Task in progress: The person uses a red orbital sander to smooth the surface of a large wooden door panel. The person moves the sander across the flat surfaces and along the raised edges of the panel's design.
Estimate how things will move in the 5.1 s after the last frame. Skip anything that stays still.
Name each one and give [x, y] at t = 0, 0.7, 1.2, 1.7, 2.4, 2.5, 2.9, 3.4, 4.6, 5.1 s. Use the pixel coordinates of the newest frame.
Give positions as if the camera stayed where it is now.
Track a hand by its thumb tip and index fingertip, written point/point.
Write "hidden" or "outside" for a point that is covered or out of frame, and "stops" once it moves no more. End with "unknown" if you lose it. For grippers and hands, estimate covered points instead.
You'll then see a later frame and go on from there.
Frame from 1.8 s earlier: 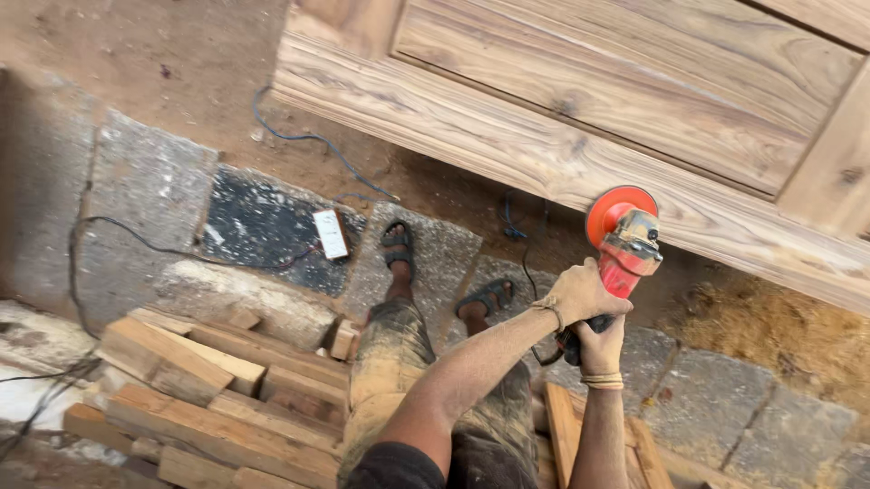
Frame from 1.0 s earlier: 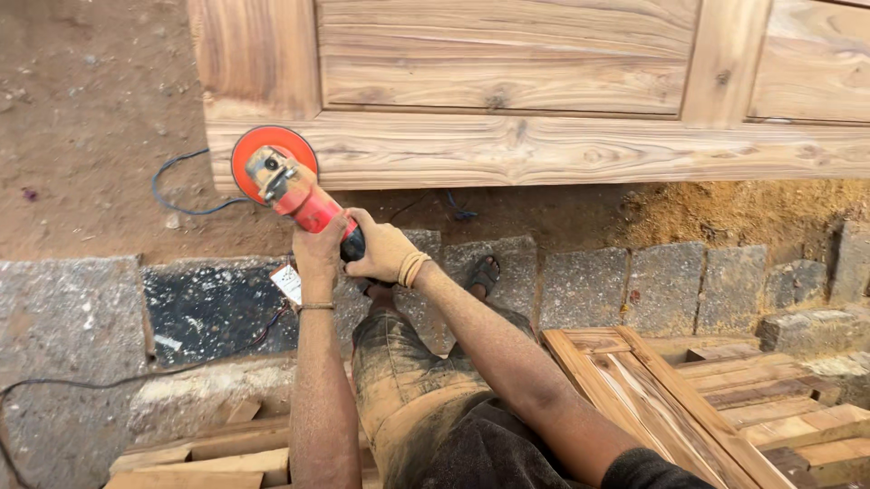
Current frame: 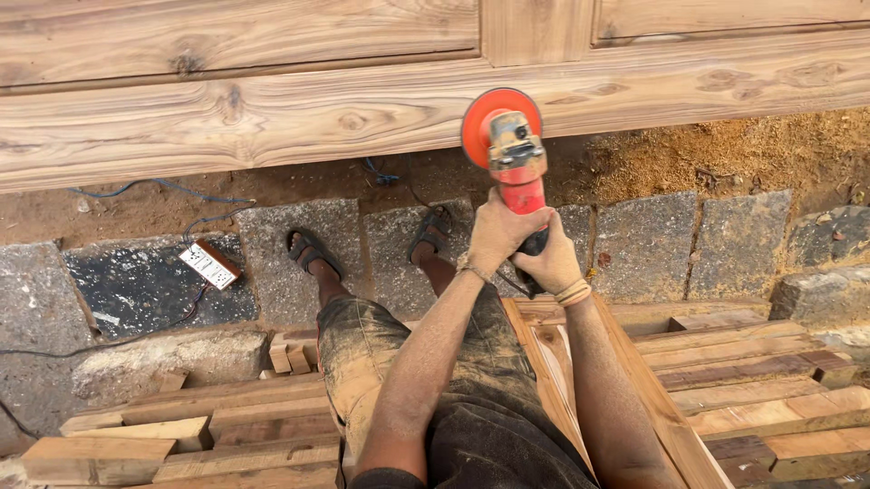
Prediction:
red corded sander: [518, 170] [545, 189] [301, 214] [456, 231] [604, 225] [615, 222] [693, 210] [711, 199] [433, 165] [576, 152]
left hand: [549, 212]/[508, 195] [567, 237]/[523, 219] [346, 237]/[326, 229] [501, 260]/[461, 244] [646, 264]/[591, 244] [657, 264]/[602, 245] [721, 259]/[667, 234] [726, 247]/[674, 224] [482, 196]/[448, 186] [624, 189]/[569, 177]
right hand: [510, 250]/[539, 214] [522, 267]/[541, 236] [349, 283]/[353, 231] [485, 304]/[495, 251] [610, 304]/[630, 261] [619, 302]/[642, 259] [669, 289]/[695, 258] [679, 270]/[693, 241] [468, 247]/[478, 192] [587, 240]/[607, 190]

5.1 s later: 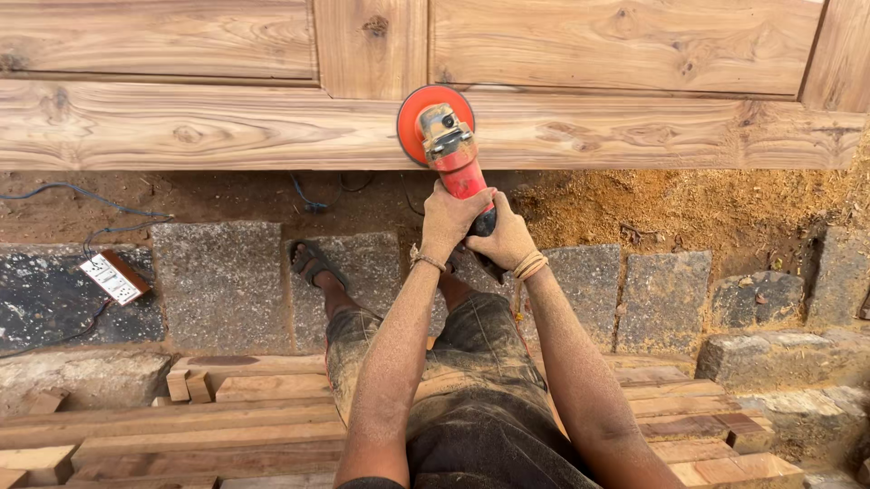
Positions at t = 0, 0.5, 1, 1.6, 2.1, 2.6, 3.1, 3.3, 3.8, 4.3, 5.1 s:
red corded sander: [454, 156] [572, 173] [721, 223] [577, 215] [361, 206] [468, 209] [630, 213] [682, 223] [752, 262] [559, 218] [469, 209]
left hand: [494, 190]/[454, 181] [603, 216]/[553, 202] [732, 272]/[689, 251] [606, 259]/[557, 241] [410, 236]/[379, 227] [512, 242]/[471, 226] [667, 258]/[612, 232] [714, 271]/[660, 246] [761, 311]/[714, 283] [587, 263]/[538, 245] [515, 241]/[476, 230]
right hand: [465, 238]/[486, 193] [561, 253]/[587, 219] [686, 289]/[701, 265] [562, 297]/[577, 263] [399, 283]/[410, 231] [488, 288]/[507, 238] [618, 295]/[645, 257] [663, 303]/[688, 268] [711, 326]/[726, 303] [545, 298]/[566, 263] [495, 287]/[510, 236]

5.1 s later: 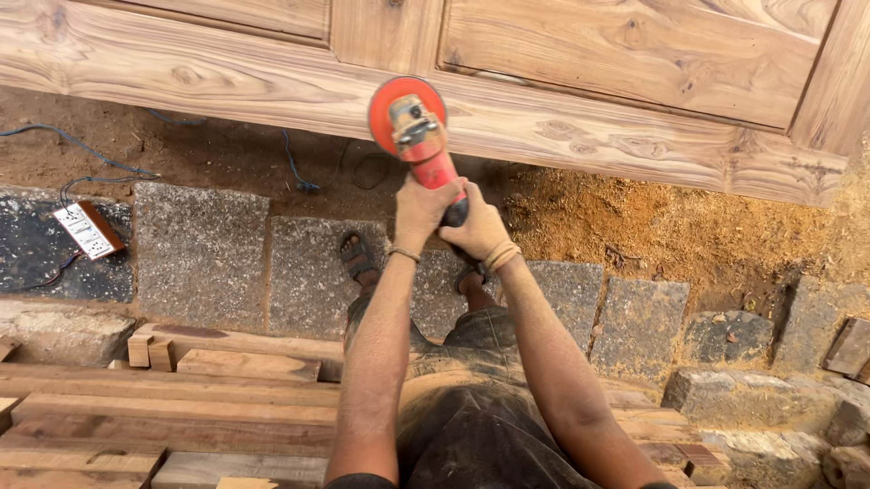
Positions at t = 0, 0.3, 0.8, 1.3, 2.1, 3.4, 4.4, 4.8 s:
red corded sander: [423, 147] [554, 171] [697, 191] [727, 220] [466, 172] [701, 227] [823, 252] [839, 243]
left hand: [463, 179]/[431, 173] [586, 213]/[544, 203] [716, 237]/[667, 217] [734, 265]/[687, 242] [507, 210]/[465, 196] [741, 271]/[682, 247] [844, 301]/[781, 274] [854, 291]/[801, 262]
right hand: [441, 226]/[462, 181] [550, 254]/[579, 213] [668, 261]/[689, 236] [684, 278]/[702, 258] [480, 255]/[499, 213] [695, 306]/[718, 269] [789, 318]/[813, 293] [797, 303]/[815, 280]

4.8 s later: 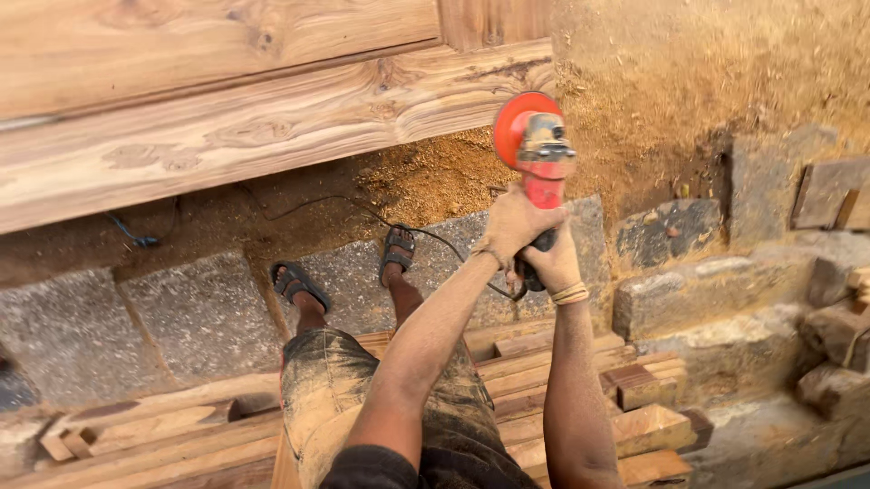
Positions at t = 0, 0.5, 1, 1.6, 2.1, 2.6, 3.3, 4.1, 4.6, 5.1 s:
red corded sander: [545, 166] [534, 152] [417, 172] [160, 229] [233, 206] [391, 158] [488, 126] [609, 96] [529, 123] [540, 134]
left hand: [566, 215]/[529, 195] [550, 200]/[516, 184] [441, 215]/[408, 205] [206, 246]/[196, 243] [278, 224]/[258, 218] [436, 190]/[398, 182] [523, 168]/[485, 155] [633, 145]/[594, 134] [566, 165]/[523, 159] [575, 174]/[540, 162]
right hand: [519, 244]/[540, 211] [502, 231]/[526, 200] [413, 258]/[434, 221] [222, 293]/[224, 238] [291, 272]/[294, 216] [418, 240]/[434, 193] [488, 214]/[517, 176] [577, 189]/[604, 159] [527, 209]/[553, 173] [536, 215]/[558, 186]

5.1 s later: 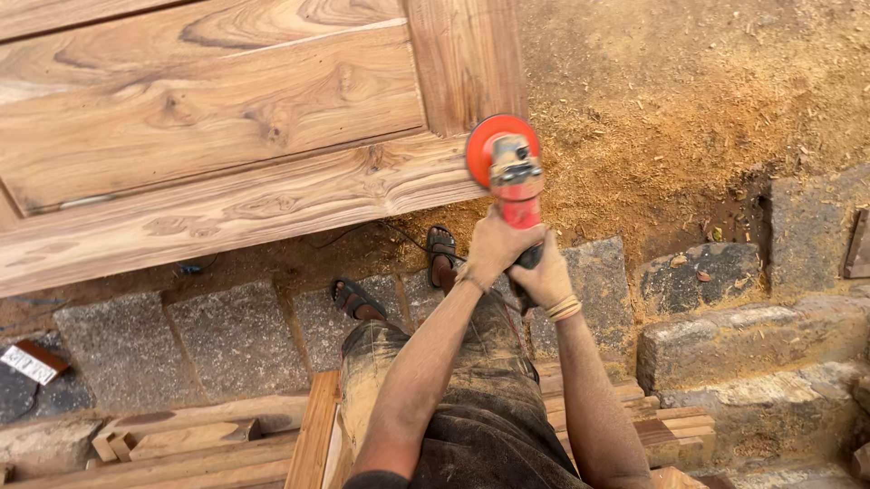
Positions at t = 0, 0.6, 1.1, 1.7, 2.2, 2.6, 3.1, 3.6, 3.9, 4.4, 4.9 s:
red corded sander: [517, 187] [456, 198] [322, 213] [178, 248] [303, 209] [392, 180] [495, 158] [590, 150] [483, 155] [548, 176] [436, 211]
left hand: [544, 230]/[518, 212] [487, 237]/[452, 225] [361, 252]/[338, 244] [221, 261]/[214, 255] [340, 235]/[324, 227] [429, 214]/[402, 204] [529, 200]/[494, 186] [611, 198]/[567, 181] [522, 195]/[486, 188] [567, 218]/[533, 203] [467, 252]/[435, 239]
right hand: [508, 264]/[534, 236] [461, 278]/[481, 234] [350, 294]/[362, 247] [237, 311]/[243, 258] [342, 283]/[352, 234] [412, 262]/[433, 217] [495, 242]/[523, 203] [559, 230]/[584, 199] [491, 238]/[515, 201] [522, 250]/[541, 218] [437, 290]/[454, 251]

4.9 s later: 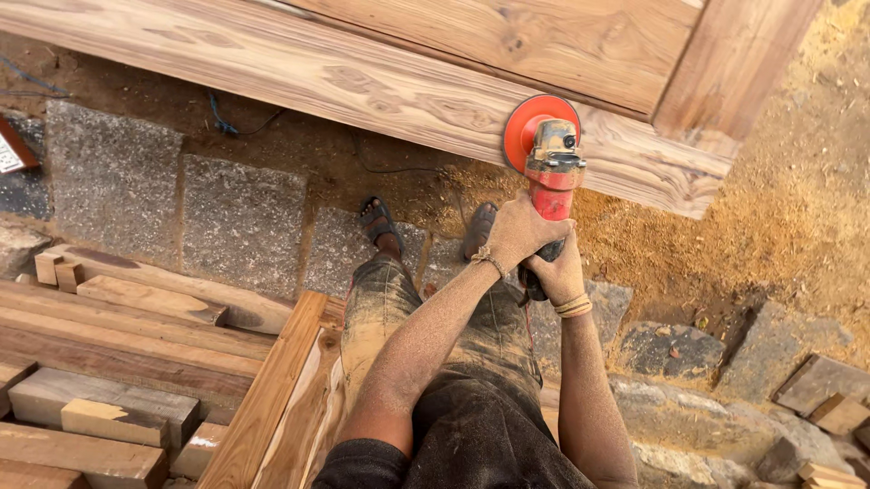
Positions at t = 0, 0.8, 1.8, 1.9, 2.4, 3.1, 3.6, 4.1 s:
red corded sander: [553, 177] [328, 115] [569, 152] [589, 159] [652, 172] [664, 191] [500, 155] [322, 167]
left hand: [571, 228]/[532, 204] [367, 154]/[347, 146] [597, 202]/[558, 175] [613, 212]/[574, 185] [671, 222]/[631, 193] [673, 245]/[632, 216] [527, 207]/[480, 188] [368, 202]/[332, 190]
right hand: [521, 253]/[548, 223] [348, 204]/[376, 164] [548, 238]/[585, 205] [563, 241]/[600, 211] [610, 245]/[649, 225] [613, 254]/[640, 235] [487, 242]/[512, 206] [353, 255]/[371, 199]

